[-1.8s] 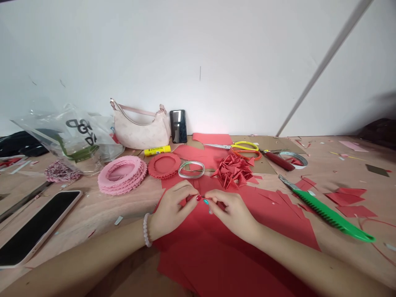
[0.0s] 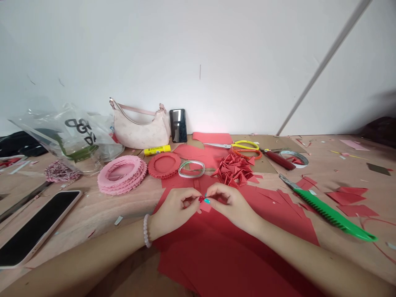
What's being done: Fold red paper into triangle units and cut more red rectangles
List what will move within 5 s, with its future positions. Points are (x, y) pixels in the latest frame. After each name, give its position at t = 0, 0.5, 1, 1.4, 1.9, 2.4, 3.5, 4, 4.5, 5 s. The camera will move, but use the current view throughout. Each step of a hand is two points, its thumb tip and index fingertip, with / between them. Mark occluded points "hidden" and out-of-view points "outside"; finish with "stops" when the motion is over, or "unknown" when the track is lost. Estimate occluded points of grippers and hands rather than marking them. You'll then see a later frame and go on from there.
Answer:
small folded red paper piece: (205, 205) (204, 202) (207, 203) (206, 212) (204, 209) (203, 208) (203, 211) (204, 214) (203, 212) (199, 193)
left hand: (198, 200)/(204, 206) (195, 200)/(193, 209) (201, 197)/(199, 217) (203, 204)/(206, 226) (206, 210)/(205, 220) (202, 202)/(205, 212) (202, 199)/(198, 216) (201, 206)/(196, 217) (197, 204)/(189, 208) (197, 188)/(195, 200)
right hand: (207, 199)/(207, 199) (207, 194)/(209, 201) (208, 194)/(212, 204) (207, 202)/(208, 202) (203, 225)/(203, 204) (210, 201)/(204, 200) (208, 203)/(208, 202) (208, 205)/(208, 204) (210, 194)/(208, 193) (209, 205)/(201, 200)

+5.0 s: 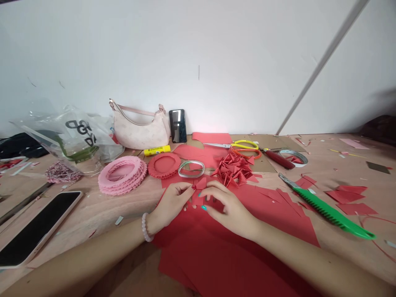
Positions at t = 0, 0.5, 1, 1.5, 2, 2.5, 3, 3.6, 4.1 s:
small folded red paper piece: (199, 192) (200, 191) (203, 193) (202, 195) (203, 196) (205, 200) (205, 204) (205, 200) (202, 195)
left hand: (196, 188)/(194, 200) (197, 196)/(199, 205) (200, 204)/(202, 215) (200, 206)/(204, 217) (199, 209)/(201, 218) (202, 209)/(205, 218) (202, 212)/(207, 223) (202, 211)/(203, 218) (194, 203)/(189, 207)
right hand: (209, 204)/(201, 199) (212, 200)/(205, 194) (208, 196)/(209, 201) (207, 196)/(211, 201) (208, 194)/(213, 200) (206, 195)/(207, 194) (206, 198)/(204, 196) (206, 200)/(202, 191) (208, 199)/(199, 180)

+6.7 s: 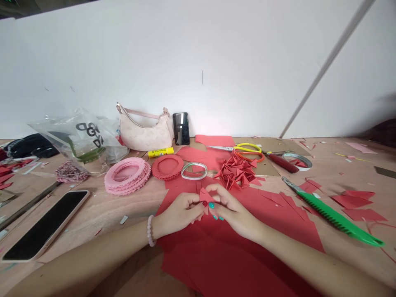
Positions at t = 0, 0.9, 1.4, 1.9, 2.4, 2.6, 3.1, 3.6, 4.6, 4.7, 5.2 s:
left hand: (203, 207)/(205, 216) (201, 202)/(205, 212) (202, 205)/(205, 217) (203, 201)/(208, 219) (202, 199)/(206, 219) (201, 199)/(205, 218) (203, 203)/(205, 218) (202, 200)/(208, 219) (201, 200)/(205, 213) (205, 202)/(207, 212) (204, 198)/(206, 204)
right hand: (211, 204)/(205, 194) (214, 195)/(207, 192) (210, 198)/(205, 196) (213, 201)/(213, 209) (215, 206)/(211, 215) (214, 209)/(209, 216) (210, 207)/(207, 213) (207, 203)/(210, 206) (208, 206)/(210, 205) (210, 208)/(210, 205) (211, 207)/(212, 203)

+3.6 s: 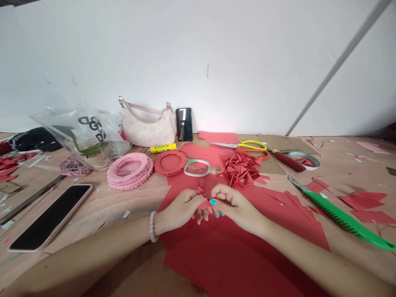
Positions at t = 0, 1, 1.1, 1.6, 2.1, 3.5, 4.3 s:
left hand: (206, 197)/(211, 217) (205, 197)/(209, 210) (208, 199)/(211, 209) (208, 195)/(210, 201) (206, 200)/(211, 201) (211, 198)/(212, 210) (208, 192)/(202, 206)
right hand: (210, 200)/(214, 203) (212, 204)/(213, 202) (213, 205)/(214, 203) (215, 205)/(216, 201) (215, 206)/(216, 201) (214, 198)/(217, 200) (215, 194)/(222, 212)

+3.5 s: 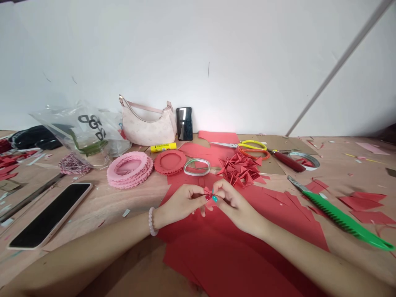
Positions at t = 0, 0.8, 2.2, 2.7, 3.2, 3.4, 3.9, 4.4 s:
small folded red paper piece: (209, 196) (209, 198) (211, 200) (207, 202) (207, 209) (209, 212) (207, 214) (210, 213)
left hand: (211, 197)/(212, 209) (207, 192)/(202, 205) (210, 205)/(206, 212) (204, 204)/(201, 209) (203, 213)/(202, 218) (210, 216)/(207, 223) (210, 208)/(207, 219) (208, 211)/(210, 220)
right hand: (214, 197)/(217, 199) (215, 193)/(221, 211) (216, 190)/(219, 200) (213, 201)/(213, 201) (212, 203)/(212, 202) (212, 204)/(213, 204) (213, 206)/(215, 205) (214, 202)/(216, 203)

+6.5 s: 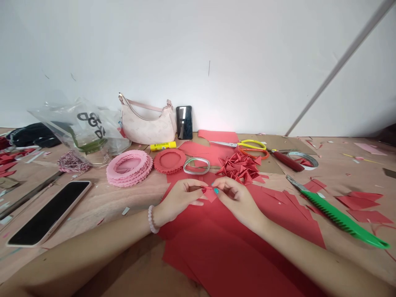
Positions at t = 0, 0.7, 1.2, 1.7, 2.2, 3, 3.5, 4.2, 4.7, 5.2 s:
small folded red paper piece: (210, 195) (211, 192) (208, 194) (213, 193) (215, 200) (207, 201) (212, 205) (212, 208) (205, 181) (206, 185)
left hand: (208, 190)/(210, 187) (205, 185)/(208, 183) (208, 192)/(209, 187) (211, 202)/(211, 198) (211, 207)/(212, 215) (208, 194)/(215, 200) (210, 197)/(206, 208) (210, 200)/(210, 207) (207, 186)/(206, 190) (209, 189)/(210, 196)
right hand: (217, 190)/(214, 189) (220, 190)/(216, 191) (219, 196)/(212, 192) (219, 185)/(219, 189) (222, 182)/(215, 182) (221, 196)/(213, 194) (223, 202)/(214, 197) (214, 194)/(212, 196) (217, 199)/(209, 195) (217, 189)/(215, 192)

